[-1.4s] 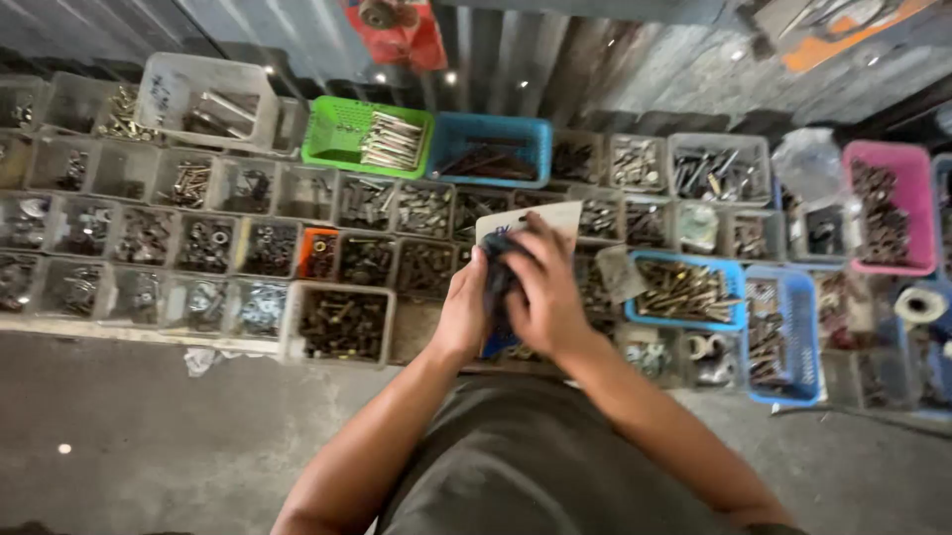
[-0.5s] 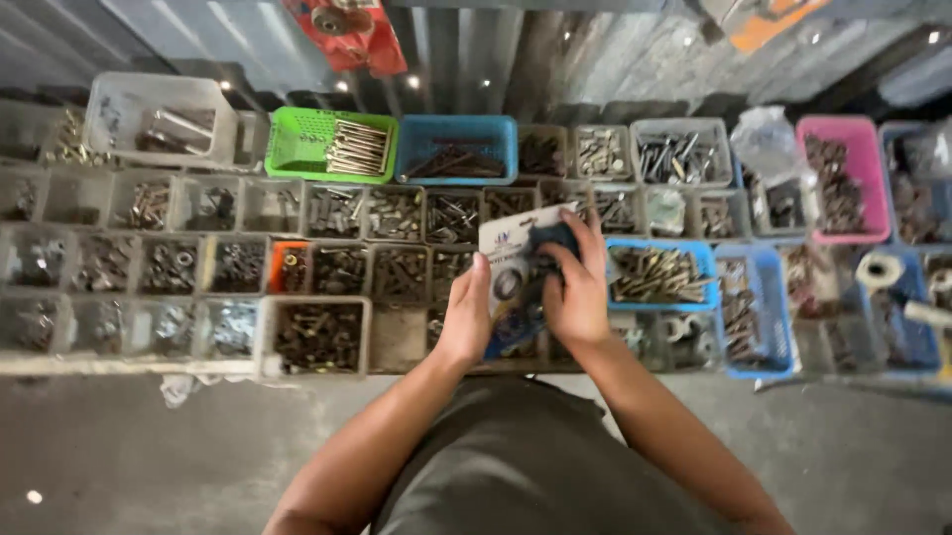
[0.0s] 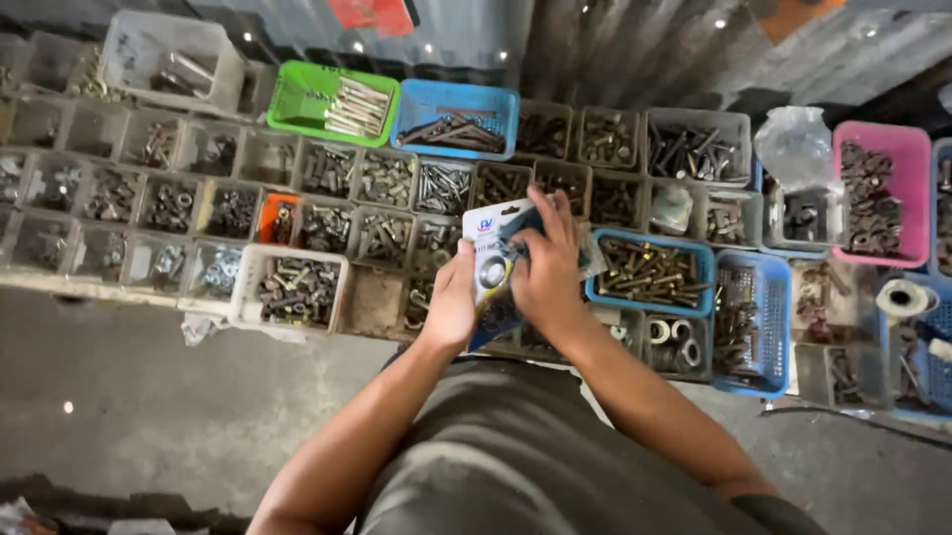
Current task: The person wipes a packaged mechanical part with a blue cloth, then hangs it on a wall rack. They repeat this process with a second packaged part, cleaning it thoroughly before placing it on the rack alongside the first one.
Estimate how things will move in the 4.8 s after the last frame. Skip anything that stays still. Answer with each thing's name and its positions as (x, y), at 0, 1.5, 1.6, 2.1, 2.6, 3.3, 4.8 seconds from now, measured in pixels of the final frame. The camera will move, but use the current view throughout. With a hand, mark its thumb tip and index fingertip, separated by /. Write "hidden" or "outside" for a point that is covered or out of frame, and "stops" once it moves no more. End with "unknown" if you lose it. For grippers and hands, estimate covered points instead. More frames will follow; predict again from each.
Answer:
white and blue bearing package: (509, 267) (474, 206) (474, 204) (445, 220) (464, 244) (526, 269) (480, 220)
blue cloth: (522, 230) (531, 255) (528, 262) (519, 231) (532, 240) (559, 224) (485, 189)
left hand: (465, 239)/(502, 266) (394, 177)/(456, 161) (392, 178)/(451, 160) (370, 177)/(435, 183) (415, 186)/(470, 216) (479, 222)/(520, 240) (428, 194)/(480, 207)
right hand: (522, 258)/(513, 245) (535, 282)/(512, 260) (538, 292)/(507, 270) (525, 253)/(500, 235) (548, 252)/(519, 230) (564, 241)/(534, 241) (491, 203)/(482, 165)

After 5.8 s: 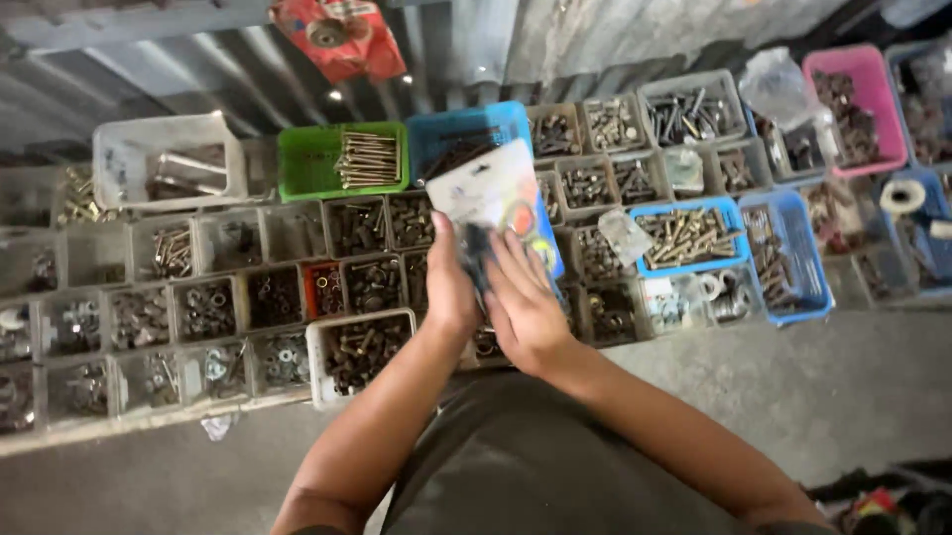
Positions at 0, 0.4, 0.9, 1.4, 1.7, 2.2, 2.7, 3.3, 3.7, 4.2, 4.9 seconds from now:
white and blue bearing package: (495, 223) (576, 247) (572, 237) (456, 239) (484, 274) (585, 276) (439, 227) outside outside outside outside
blue cloth: (478, 253) (589, 172) (613, 202) (453, 283) (468, 233) (597, 221) (520, 268) (409, 318) stops
left hand: (427, 205)/(477, 209) (524, 201)/(566, 219) (490, 214)/(541, 203) (373, 200)/(442, 204) (429, 232)/(475, 250) (524, 234)/(566, 244) (359, 219)/(405, 208) outside outside outside unknown
right hand: (482, 291)/(479, 252) (573, 205)/(580, 163) (594, 223)/(588, 181) (473, 315)/(459, 292) (480, 260)/(474, 227) (583, 236)/(580, 206) (525, 275)/(517, 252) outside outside outside outside

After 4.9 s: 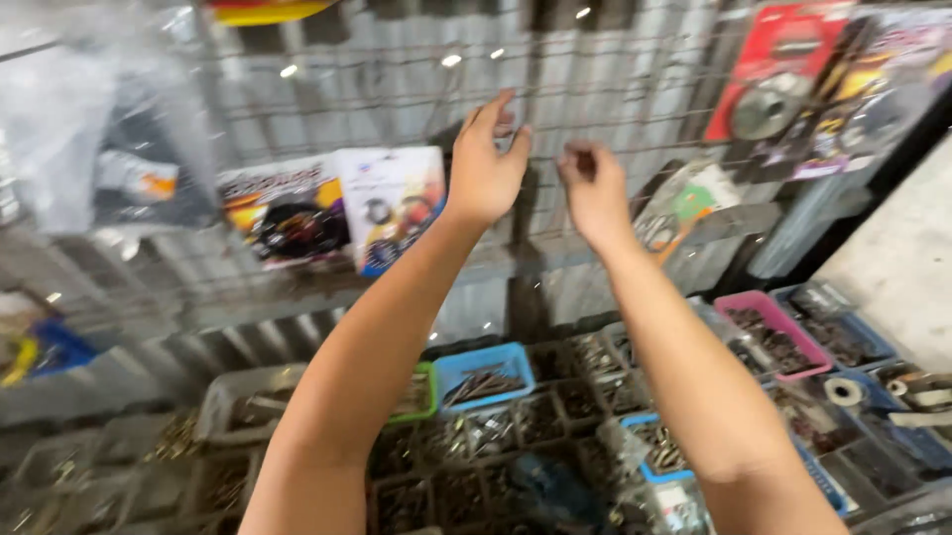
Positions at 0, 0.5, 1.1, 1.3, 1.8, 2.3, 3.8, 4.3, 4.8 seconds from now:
blue cloth: (553, 487) hidden hidden hidden hidden hidden (615, 391) (617, 402) (663, 428)
orange and white clutch plate package: outside outside outside outside outside (599, 364) (614, 438) (612, 447) (611, 408)
left hand: (523, 135)/(512, 94) outside outside outside (614, 31)/(582, 49) (581, 386)/(571, 374) (574, 468)/(596, 472) (573, 457)/(595, 474) (574, 414)/(600, 433)
right hand: (564, 165)/(569, 149) outside outside outside (709, 15)/(707, 33) (645, 382)/(648, 377) (585, 453)/(574, 420) (591, 454)/(585, 435) (650, 441)/(645, 438)

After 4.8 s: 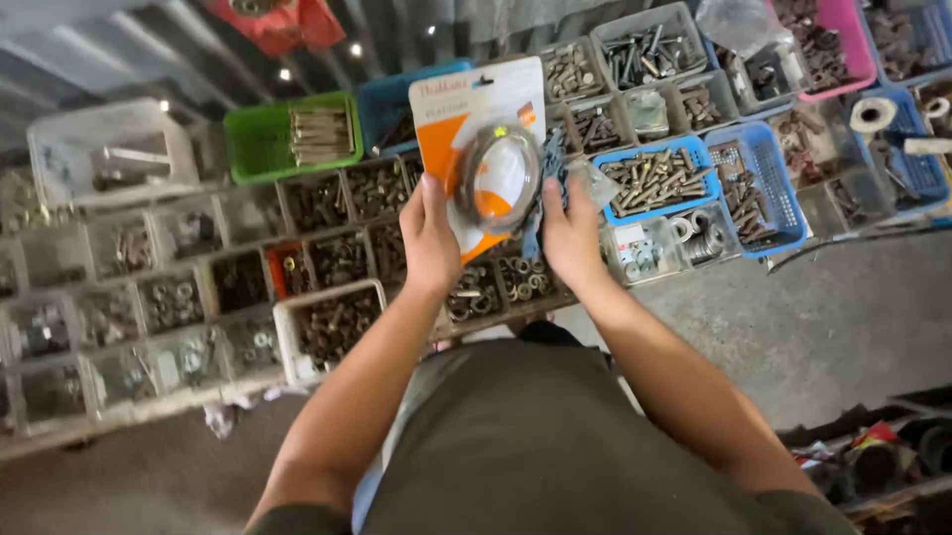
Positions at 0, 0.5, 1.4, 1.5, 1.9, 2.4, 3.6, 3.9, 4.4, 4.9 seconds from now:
blue cloth: (547, 186) (553, 140) (503, 149) (496, 171) (581, 143) (566, 125) (563, 159) (566, 146) (526, 192) (509, 180)
orange and white clutch plate package: (485, 158) (591, 167) (539, 176) (533, 179) (482, 138) (541, 133) (513, 143) (540, 150) (539, 155) (518, 185)
left hand: (432, 169)/(468, 190) (529, 187)/(559, 193) (468, 162)/(507, 168) (447, 168)/(495, 165) (447, 134)/(442, 127) (513, 140)/(525, 119) (462, 159)/(490, 155) (501, 157)/(523, 146) (506, 174)/(515, 148) (475, 211)/(492, 189)
right hand: (550, 181)/(551, 173) (564, 188)/(552, 150) (514, 203)/(503, 178) (507, 226)/(496, 200) (590, 182)/(592, 149) (565, 150)/(552, 145) (566, 211)/(553, 186) (557, 197)/(549, 167) (554, 223)/(527, 200) (525, 194)/(509, 155)

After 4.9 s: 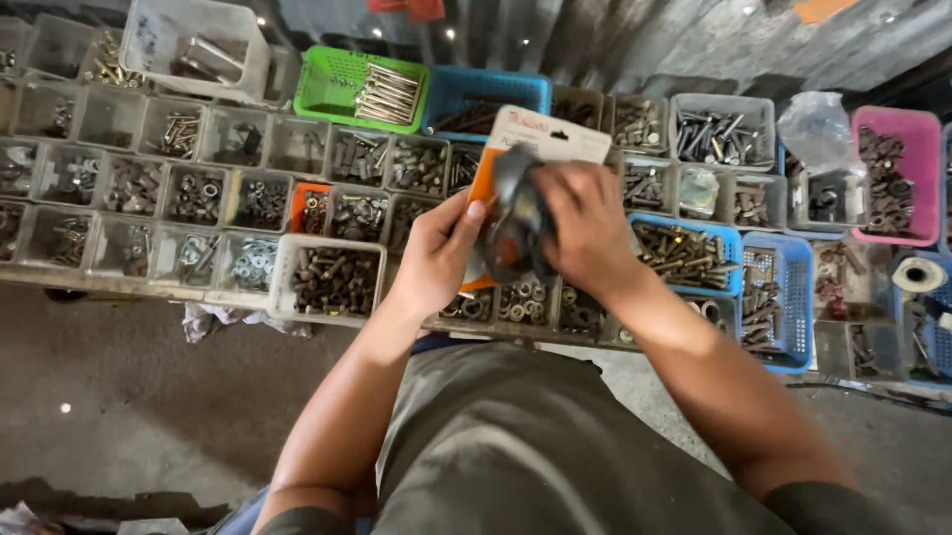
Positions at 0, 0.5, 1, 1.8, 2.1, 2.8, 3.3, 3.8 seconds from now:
blue cloth: (522, 193) (529, 245) (501, 226) (527, 250) (555, 200) (588, 188) (549, 202) (521, 233)
orange and white clutch plate package: (528, 201) (510, 189) (521, 214) (517, 176) (514, 204) (525, 205) (511, 227) (518, 248)
left hand: (479, 210)/(503, 196) (464, 230)/(483, 195) (480, 215)/(509, 192) (466, 235)/(473, 204) (401, 229)/(482, 171) (502, 246)/(494, 161) (496, 246)/(489, 154) (481, 195)/(484, 245)
right hand: (533, 211)/(530, 170) (519, 227)/(519, 245) (533, 225)/(513, 209) (527, 212)/(505, 230) (548, 212)/(557, 205) (593, 163)/(600, 173) (535, 205)/(545, 168) (527, 219)/(515, 193)

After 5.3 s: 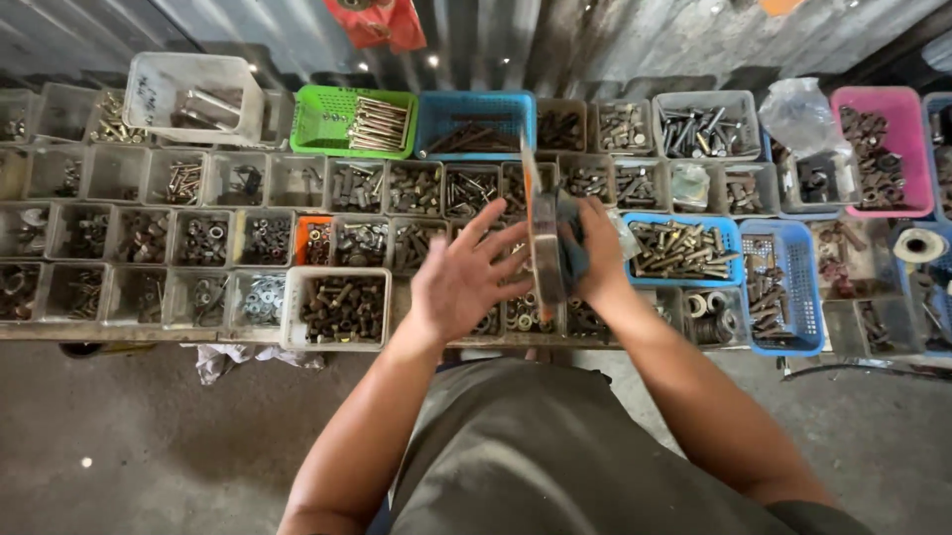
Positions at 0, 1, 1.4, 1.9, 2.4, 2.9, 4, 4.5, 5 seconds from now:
blue cloth: (570, 245) (561, 227) (482, 226) (494, 185) (503, 207) (578, 201) (503, 162) (474, 183) (559, 237)
orange and white clutch plate package: (541, 235) (522, 215) (484, 193) (469, 190) (459, 205) (537, 171) (528, 197) (504, 189) (505, 195)
left hand: (430, 238)/(501, 202) (491, 230)/(517, 213) (448, 193)/(483, 201) (451, 231)/(476, 188) (419, 218)/(458, 241) (502, 201)/(522, 172) (457, 174)/(481, 176) (430, 163)/(477, 169) (434, 171)/(489, 169)
right hand: (554, 225)/(560, 210) (547, 230)/(571, 191) (474, 258)/(476, 234) (503, 148)/(500, 155) (522, 196)/(512, 181) (591, 166)/(581, 159) (479, 219)/(471, 180) (465, 216)/(445, 166) (551, 214)/(561, 219)

